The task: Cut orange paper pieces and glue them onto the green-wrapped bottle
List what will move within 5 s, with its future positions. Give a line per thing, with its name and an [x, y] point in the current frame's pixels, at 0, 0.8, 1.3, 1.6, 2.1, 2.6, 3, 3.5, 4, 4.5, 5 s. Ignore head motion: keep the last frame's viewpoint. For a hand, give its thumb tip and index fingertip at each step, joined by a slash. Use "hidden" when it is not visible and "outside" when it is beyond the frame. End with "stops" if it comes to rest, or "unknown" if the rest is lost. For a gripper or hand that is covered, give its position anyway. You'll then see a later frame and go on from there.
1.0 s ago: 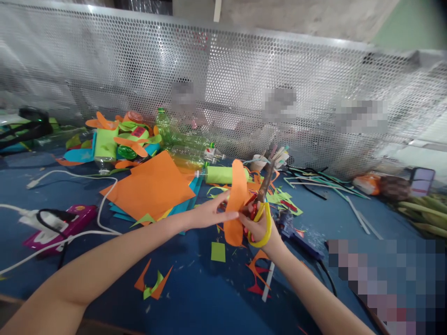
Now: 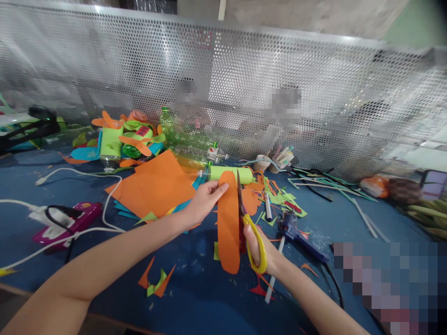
scissors with yellow and red handles: [247, 221] [247, 221] [245, 222] [245, 221] [238, 220] [234, 226] [235, 228] [237, 233] stops
rounded orange paper strip: [228, 221] [230, 221] [230, 221] [231, 224] [222, 211] [215, 206] [228, 224] [235, 202] stops
left hand: [229, 186]/[232, 192] [230, 186]/[233, 191] [229, 187]/[231, 194] [228, 187]/[232, 192] [215, 177]/[217, 182] [215, 175]/[217, 180] [226, 185]/[231, 190] [230, 189]/[238, 195] [233, 193]/[238, 200] [231, 191]/[238, 197] [231, 190]/[238, 193]
right hand: [239, 225]/[236, 232] [242, 220]/[238, 230] [241, 220]/[241, 232] [238, 222]/[240, 232] [236, 218]/[243, 226] [236, 224]/[243, 226] [237, 224]/[227, 220] [239, 214]/[245, 225] [239, 213]/[246, 213] [237, 213]/[239, 217] [240, 212]/[244, 218]

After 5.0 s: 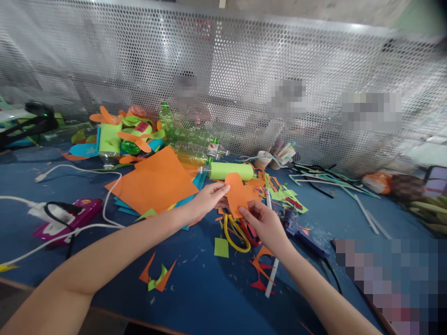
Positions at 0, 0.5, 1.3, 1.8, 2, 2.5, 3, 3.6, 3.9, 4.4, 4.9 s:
rounded orange paper strip: [237, 195] [236, 193] [237, 191] [235, 191] [235, 190] [235, 205] [227, 215] [224, 221] [224, 217] [225, 205] [230, 212]
left hand: [232, 187]/[239, 190] [230, 185]/[238, 187] [230, 184]/[234, 189] [232, 188]/[233, 186] [230, 186]/[231, 183] [241, 202]/[239, 201] [242, 205]/[245, 205] [244, 207]/[244, 210] [240, 197]/[241, 203] [233, 197]/[232, 203] [230, 210]/[230, 213]
right hand: [241, 209]/[245, 214] [241, 208]/[243, 210] [242, 207]/[246, 204] [240, 209]/[243, 205] [251, 201]/[252, 205] [248, 209]/[245, 210] [250, 208]/[250, 212] [244, 212]/[244, 215] [244, 211]/[243, 214] [249, 203]/[249, 209] [250, 202]/[248, 201]

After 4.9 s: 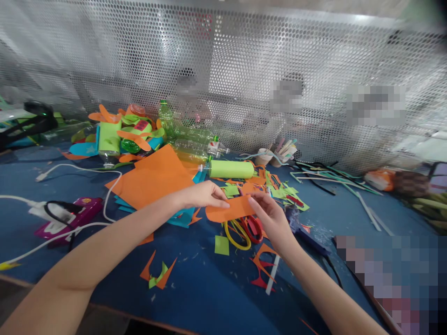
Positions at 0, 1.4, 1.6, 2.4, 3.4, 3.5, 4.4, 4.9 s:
scissors with yellow and red handles: [238, 228] [252, 204] [252, 206] [249, 212] [244, 210] [240, 215] [240, 228] [240, 228]
rounded orange paper strip: [230, 209] [218, 170] [220, 170] [225, 180] [217, 179] [216, 178] [218, 195] [209, 196]
orange paper piece with one rounded end: hidden hidden hidden hidden hidden hidden [243, 208] [216, 229]
left hand: [230, 208]/[230, 210] [217, 167]/[220, 173] [219, 168]/[223, 172] [227, 176]/[227, 181] [220, 176]/[221, 177] [218, 175]/[220, 175] [219, 192]/[223, 189] [203, 190]/[212, 188]
right hand: [250, 199]/[248, 198] [240, 212]/[233, 216] unknown

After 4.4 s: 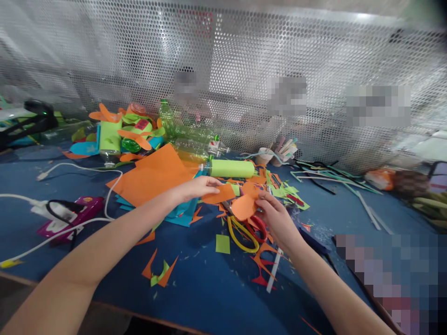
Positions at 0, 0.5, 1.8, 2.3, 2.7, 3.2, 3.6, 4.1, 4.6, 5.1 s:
scissors with yellow and red handles: [244, 230] [244, 230] [244, 230] [244, 230] [244, 230] [244, 230] [244, 230] [244, 230] [241, 221] [247, 210]
rounded orange paper strip: [219, 194] [210, 195] hidden [201, 183] stops
orange paper piece with one rounded end: [244, 207] [217, 227] [220, 223] [217, 218] [212, 211] [213, 206] [211, 205] [211, 205] [212, 201] [210, 199]
purple pen: [243, 200] [243, 200] [243, 200] [243, 200] [251, 198] [258, 196] stops
left hand: [220, 191]/[224, 188] [204, 189]/[213, 187] [223, 190]/[224, 191] [225, 225]/[230, 204] [217, 208]/[229, 197] [215, 202]/[228, 195] [212, 201]/[227, 198] [215, 202]/[228, 194] [219, 196]/[221, 191] [217, 195]/[220, 191]
right hand: [255, 200]/[255, 196] [236, 227]/[223, 222] [232, 216]/[226, 210] [254, 204]/[249, 201] [248, 210]/[245, 208] [269, 206]/[265, 205] [256, 204]/[253, 197] [267, 198]/[265, 200] [237, 221]/[239, 209] [249, 215]/[252, 207]

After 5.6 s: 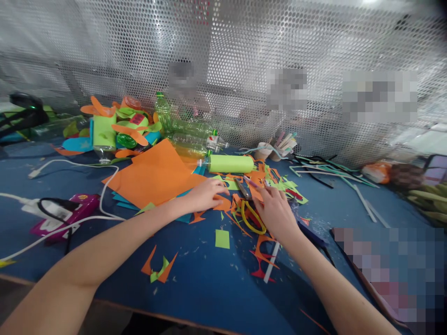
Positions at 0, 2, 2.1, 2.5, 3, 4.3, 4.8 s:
scissors with yellow and red handles: [251, 208] [244, 200] stops
rectangular orange paper sheet: [160, 162] [159, 167] [161, 167] [177, 170] [211, 188] stops
left hand: [225, 202]/[230, 197] [181, 192]/[177, 190] [177, 189]/[174, 192] [185, 198]/[188, 196] [199, 216]/[185, 213] [196, 215]/[197, 217] [195, 212]/[202, 215]
right hand: [256, 197]/[256, 191] [247, 195]/[247, 181] unknown

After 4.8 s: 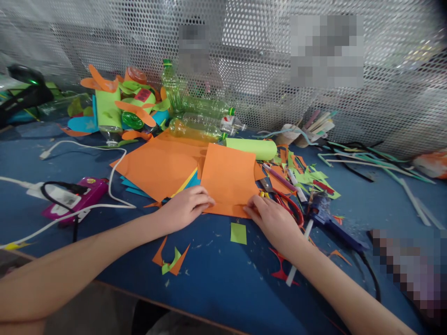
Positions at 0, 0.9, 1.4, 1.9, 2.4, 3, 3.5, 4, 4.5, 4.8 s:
left hand: [209, 204]/[216, 207] [215, 218]/[224, 212] [224, 244]/[226, 212] [223, 244]/[226, 211] [223, 244]/[225, 210] [222, 242]/[229, 213] [223, 242]/[229, 212] [222, 231]/[219, 216] [212, 213]/[199, 220] [207, 206]/[192, 220]
right hand: [247, 206]/[251, 211] [246, 206]/[250, 207] [247, 204]/[250, 209] [247, 202]/[251, 207] [252, 203]/[256, 202] [251, 208]/[245, 204] [238, 221]/[232, 219] [246, 220]/[242, 221] [258, 221]/[259, 228] [261, 223]/[262, 230]

